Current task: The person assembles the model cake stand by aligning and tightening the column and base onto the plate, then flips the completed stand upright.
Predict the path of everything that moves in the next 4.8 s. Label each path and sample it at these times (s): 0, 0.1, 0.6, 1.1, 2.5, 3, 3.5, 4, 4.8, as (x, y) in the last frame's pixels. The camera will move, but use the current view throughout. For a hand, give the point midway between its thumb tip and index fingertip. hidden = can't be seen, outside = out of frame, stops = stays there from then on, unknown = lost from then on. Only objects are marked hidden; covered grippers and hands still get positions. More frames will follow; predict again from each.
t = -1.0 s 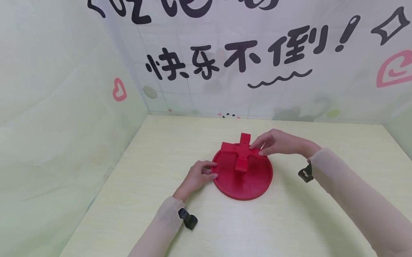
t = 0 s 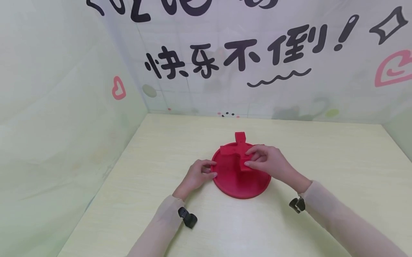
right hand: (239, 159) (238, 160) (244, 153) (246, 150) (241, 159) (234, 161) (245, 146) (245, 151) (244, 156)

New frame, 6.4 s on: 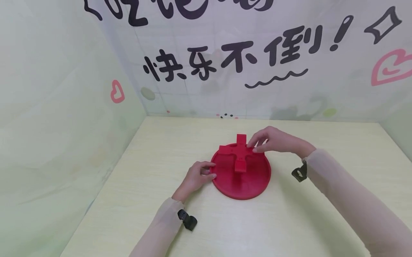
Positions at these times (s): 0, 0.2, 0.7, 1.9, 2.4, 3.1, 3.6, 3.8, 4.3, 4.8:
right hand: (244, 149) (244, 150) (244, 153) (241, 159) (234, 161) (247, 147) (244, 151) (244, 151) stops

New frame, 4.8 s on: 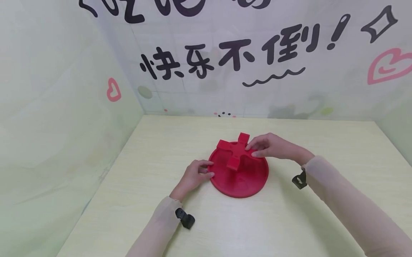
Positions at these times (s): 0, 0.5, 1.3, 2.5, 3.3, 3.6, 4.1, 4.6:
round red plate: (238, 170) (238, 170) (238, 170) (238, 170) (239, 168) (241, 164) (242, 158) (242, 150)
red cross-shaped base with column: (239, 149) (239, 149) (239, 149) (240, 148) (239, 142) (237, 135) (238, 128) (241, 121)
left hand: (207, 169) (206, 170) (206, 173) (205, 175) (205, 174) (206, 171) (206, 162) (206, 150)
right hand: (242, 153) (257, 154) (259, 167) (257, 168) (258, 166) (260, 160) (262, 154) (265, 149)

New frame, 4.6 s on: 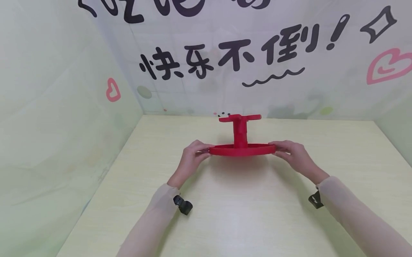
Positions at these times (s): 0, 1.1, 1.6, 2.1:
red cross-shaped base with column: (240, 121) (235, 115) hidden hidden
left hand: (206, 150) (205, 141) (205, 137) (207, 135)
right hand: (264, 149) (267, 141) (269, 139) (268, 145)

